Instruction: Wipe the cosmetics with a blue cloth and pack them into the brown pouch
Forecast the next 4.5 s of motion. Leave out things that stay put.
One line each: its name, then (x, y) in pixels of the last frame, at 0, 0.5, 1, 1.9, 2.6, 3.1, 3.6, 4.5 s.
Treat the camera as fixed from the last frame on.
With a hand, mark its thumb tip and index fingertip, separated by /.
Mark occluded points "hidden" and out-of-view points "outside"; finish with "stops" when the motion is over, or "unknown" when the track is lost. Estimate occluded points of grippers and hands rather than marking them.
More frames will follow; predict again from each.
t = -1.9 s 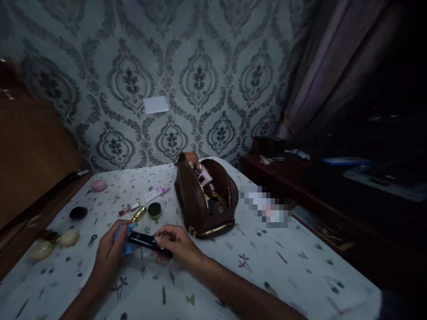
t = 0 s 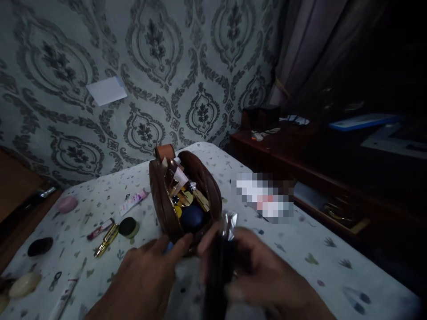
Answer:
blue cloth: (169, 246) hidden hidden (144, 239) stops
black bottle with silver cap: (220, 267) (239, 208) (226, 206) (182, 161) hidden hidden hidden hidden
right hand: (224, 293)/(201, 252) (236, 208)/(231, 200) (223, 207)/(219, 197) (179, 167)/(183, 157) (185, 170)/(185, 171) (188, 174)/(187, 172) (191, 179)/(187, 177) (195, 181)/(195, 184)

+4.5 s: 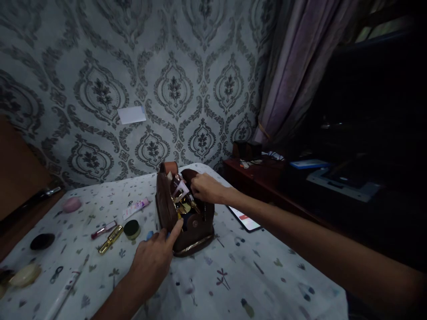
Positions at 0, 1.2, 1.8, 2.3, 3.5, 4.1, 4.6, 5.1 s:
right hand: (196, 192)/(195, 194) (194, 189)/(192, 187) (194, 168)/(193, 165) (185, 168)/(184, 170) (183, 179)/(184, 180) (184, 183)/(183, 182) (180, 186)/(182, 183) (185, 191)/(184, 187)

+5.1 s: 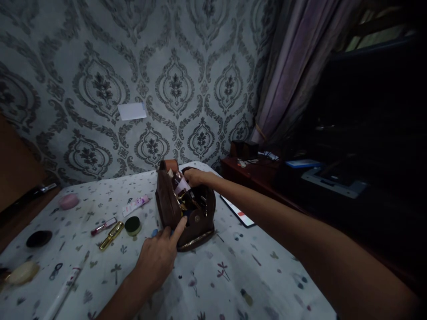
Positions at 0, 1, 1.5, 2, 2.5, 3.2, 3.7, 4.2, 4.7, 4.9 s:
blue cloth: (155, 233) (154, 226) (155, 222) (142, 242) (107, 248) (82, 257) outside (24, 272) (56, 256) (45, 265)
cream makeup sponge: (23, 273) (23, 273) (23, 273) (23, 273) (23, 273) (23, 273) hidden hidden hidden (65, 255)
left hand: (166, 245)/(183, 219) (167, 237)/(184, 215) (165, 232)/(179, 212) (154, 258)/(163, 241) (103, 251)/(109, 241) (100, 259)/(109, 247) (30, 273)/(39, 257) (35, 267)/(43, 258) (39, 262)/(58, 248) (32, 262)/(50, 251)
right hand: (186, 188)/(185, 185) (201, 231)/(195, 227) (208, 240)/(197, 229) (195, 247)/(181, 243) (135, 269)/(126, 270) (115, 271)/(117, 273) (117, 272)/(117, 274) (122, 271)/(117, 276) stops

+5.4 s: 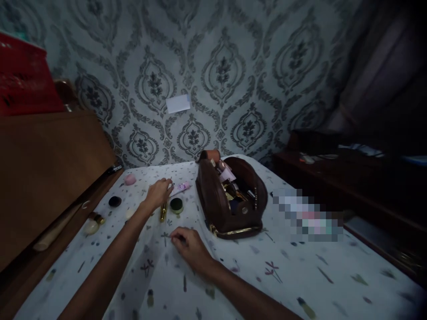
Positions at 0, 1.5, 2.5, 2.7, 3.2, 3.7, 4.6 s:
blue cloth: hidden (167, 203) (182, 241) (180, 239) (167, 229) (167, 227) (181, 223)
pink and white cream tube: (180, 188) (168, 201) (183, 227) (181, 227) (176, 228) (180, 226) (187, 225)
left hand: (171, 188)/(172, 185) (171, 204)/(169, 202) (180, 226)/(186, 221) (175, 224)/(180, 220) (161, 217)/(165, 214) (172, 227)/(169, 212) (183, 219)/(179, 222)
right hand: (175, 240)/(168, 240) (182, 225)/(184, 211) (180, 226)/(178, 228) (178, 226)/(177, 227) (177, 224)/(176, 221) (176, 223)/(179, 219) (175, 226)/(180, 223)

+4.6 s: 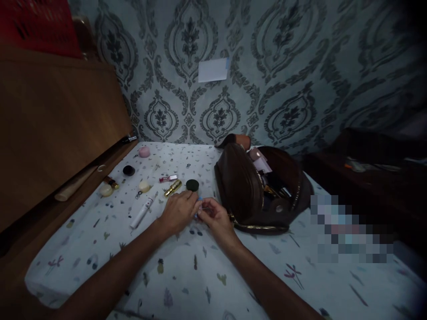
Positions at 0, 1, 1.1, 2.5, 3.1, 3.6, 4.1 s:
blue cloth: (199, 206) (179, 202) (184, 202) (178, 204) (184, 215) (179, 209) (184, 217)
pink and white cream tube: (202, 208) (188, 206) (189, 205) (187, 211) (192, 209) (197, 216) (196, 225)
left hand: (201, 202)/(196, 204) (185, 193)/(173, 205) (188, 194)/(184, 204) (178, 182)/(182, 183) (189, 195)/(188, 203) (178, 183)/(184, 185) (190, 197)/(189, 206)
right hand: (195, 208)/(199, 206) (197, 207)/(197, 197) (196, 208)/(196, 195) (193, 214)/(193, 198) (194, 210)/(195, 199) (196, 206)/(190, 207) (189, 219)/(188, 218)

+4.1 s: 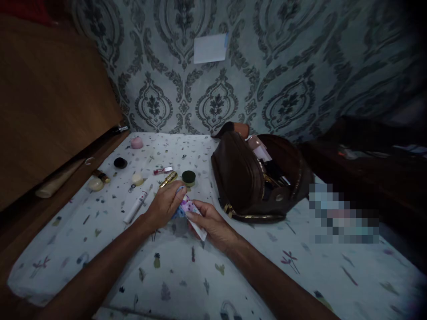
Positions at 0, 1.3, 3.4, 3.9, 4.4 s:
blue cloth: (180, 210) (174, 198) (206, 211) (194, 205) (186, 196)
pink and white cream tube: (193, 218) (195, 214) (204, 205) (203, 210) (199, 221)
left hand: (186, 188)/(185, 198) (165, 173)/(170, 170) (203, 215)/(202, 216) (197, 206)/(201, 205) (192, 193)/(185, 205)
right hand: (185, 212)/(184, 211) (192, 196)/(184, 203) (203, 189)/(203, 194) (201, 190)/(200, 201) (193, 197)/(190, 219)

